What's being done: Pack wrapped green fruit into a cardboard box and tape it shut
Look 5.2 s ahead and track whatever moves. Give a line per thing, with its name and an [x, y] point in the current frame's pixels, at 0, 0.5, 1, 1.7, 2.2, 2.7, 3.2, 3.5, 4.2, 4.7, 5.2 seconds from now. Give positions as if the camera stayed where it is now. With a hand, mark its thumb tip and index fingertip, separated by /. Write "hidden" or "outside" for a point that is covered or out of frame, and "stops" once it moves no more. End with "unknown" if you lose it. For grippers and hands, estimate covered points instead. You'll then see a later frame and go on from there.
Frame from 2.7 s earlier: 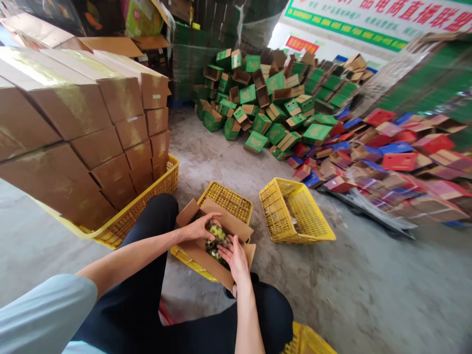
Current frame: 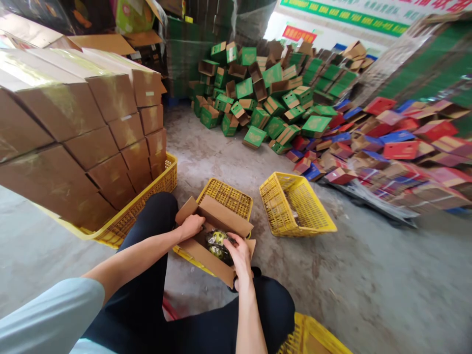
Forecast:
plastic-wrapped green fruit: [218, 239] [217, 233] [222, 231] [220, 231] [224, 229] [224, 231] [222, 225] [221, 228] [224, 233] [220, 230] [226, 229]
left hand: [200, 226]/[202, 226] [213, 213]/[209, 220] [219, 227]/[220, 217] [217, 218]/[218, 225] [220, 217]/[220, 223] [219, 221]/[220, 227] [215, 215]/[215, 220] [216, 217]/[217, 220] [216, 224]/[217, 213] [214, 218]/[214, 214] [217, 226]/[219, 220]
right hand: [224, 239]/[226, 233] [230, 232]/[228, 227] [229, 232]/[231, 226] [231, 232]/[232, 226] [237, 229]/[237, 227] [238, 231]/[239, 230] [237, 234]/[237, 228] [234, 233]/[234, 228] [238, 233]/[238, 233] [222, 239]/[229, 226] [230, 235]/[234, 226]

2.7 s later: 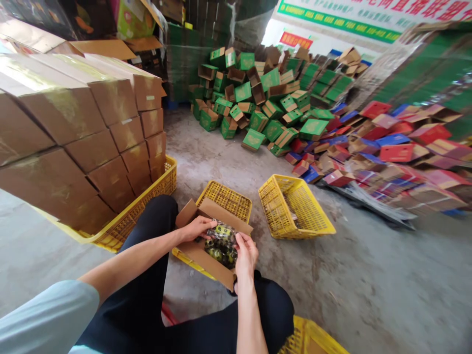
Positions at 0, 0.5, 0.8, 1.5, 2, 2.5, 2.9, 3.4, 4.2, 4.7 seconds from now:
left hand: [218, 223]/[219, 229] [215, 218]/[215, 222] [216, 219]/[217, 223] [216, 226]/[217, 216] [214, 221]/[214, 217] [217, 229]/[219, 222] [217, 222]/[212, 228] [219, 230]/[220, 228] [218, 230]/[220, 220] [219, 235]/[223, 223]
right hand: [238, 233]/[238, 233] [237, 237]/[236, 231] [234, 236]/[233, 231] [238, 235]/[238, 235] [222, 242]/[229, 229] [230, 238]/[233, 228] [233, 234]/[231, 233] [235, 235]/[232, 233] [229, 235]/[229, 229] [225, 235]/[222, 232]

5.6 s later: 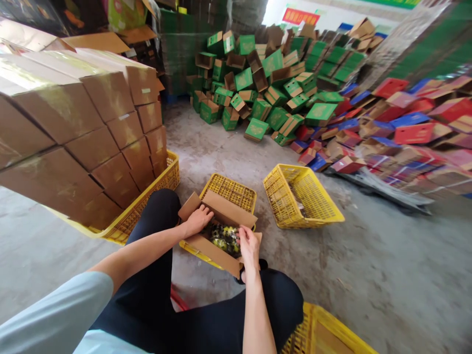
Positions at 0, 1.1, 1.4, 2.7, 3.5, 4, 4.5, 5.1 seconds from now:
plastic-wrapped green fruit: [229, 236] [230, 226] [227, 226] [226, 228] [228, 228] [226, 229] [214, 211] hidden
left hand: [205, 220]/[210, 219] [223, 225]/[226, 223] [223, 229]/[224, 218] [221, 229]/[224, 214] [223, 223]/[225, 222] [221, 230]/[226, 212] [213, 216]/[215, 203] [201, 220]/[209, 213]
right hand: [240, 228]/[237, 225] [238, 229]/[243, 219] [238, 227]/[237, 222] [234, 229]/[236, 224] [235, 233]/[233, 230] [235, 228]/[238, 222] [229, 232]/[230, 227] [232, 244]/[226, 241]

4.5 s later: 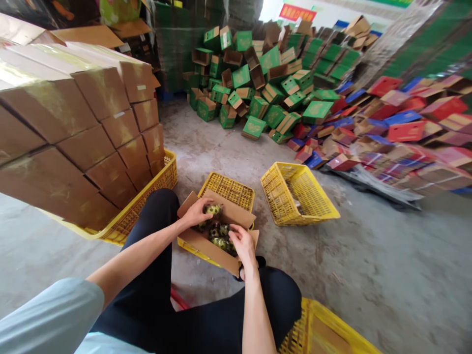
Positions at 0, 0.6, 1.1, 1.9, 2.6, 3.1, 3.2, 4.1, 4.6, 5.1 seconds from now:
plastic-wrapped green fruit: hidden [224, 242] [229, 230] [224, 225] [225, 226] [226, 226] [226, 226] [223, 227] [225, 227] [213, 209]
left hand: [212, 215]/[214, 202] [200, 219]/[208, 212] [215, 218]/[218, 212] [220, 224]/[224, 213] [221, 222]/[223, 220] [221, 223]/[223, 219] [221, 222]/[223, 219] [221, 226]/[222, 220] [220, 219]/[224, 218] [209, 213]/[212, 206]
right hand: [229, 231]/[229, 225] [231, 242]/[225, 240] [235, 230]/[234, 228] [235, 226]/[233, 223] [236, 225]/[232, 228] [236, 225]/[232, 224] [236, 225]/[232, 224] [230, 229]/[229, 221] [227, 231]/[230, 220] [226, 233]/[222, 230]

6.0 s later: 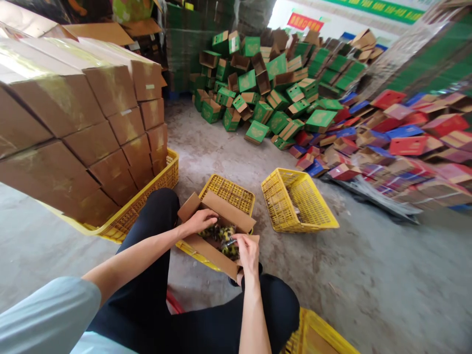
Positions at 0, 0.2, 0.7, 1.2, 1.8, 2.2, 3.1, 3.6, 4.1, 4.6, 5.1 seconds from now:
plastic-wrapped green fruit: [229, 242] [223, 236] [224, 229] [224, 228] [227, 229] [223, 226] [222, 229] [223, 228] [224, 231] [224, 232] [220, 222]
left hand: [218, 221]/[220, 218] [222, 223]/[225, 223] [221, 219]/[222, 216] [220, 220]/[217, 220] [219, 212]/[222, 216] [220, 224]/[221, 213] [220, 233]/[224, 222] [221, 229]/[223, 221] [222, 221]/[223, 215] [222, 243]/[227, 224] [223, 230]/[225, 219]
right hand: [237, 235]/[230, 237] [241, 235]/[233, 238] [231, 233]/[227, 229] [235, 231]/[235, 226] [234, 233]/[233, 231] [233, 232]/[233, 224] [232, 231]/[231, 227] [234, 232]/[232, 227] [236, 230]/[233, 229] [236, 230]/[233, 232] [233, 229]/[229, 227]

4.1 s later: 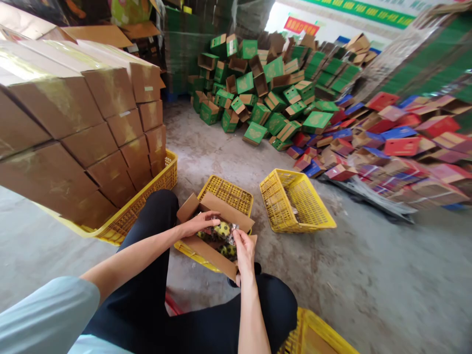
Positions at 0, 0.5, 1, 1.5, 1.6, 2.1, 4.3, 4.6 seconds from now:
plastic-wrapped green fruit: [223, 231] [222, 232] [219, 222] [222, 226] [220, 225] hidden hidden hidden
left hand: [220, 221]/[222, 215] [220, 244]/[226, 224] [221, 231]/[223, 219] [220, 225]/[223, 220] [219, 220]/[221, 216] [202, 213]/[211, 205] [218, 219]/[216, 220] [219, 227]/[223, 213]
right hand: [234, 230]/[231, 229] [234, 230]/[231, 232] [232, 230]/[227, 227] [231, 231]/[230, 228] [233, 230]/[230, 227] [225, 237]/[223, 231] [227, 233]/[226, 227] [228, 233]/[230, 226]

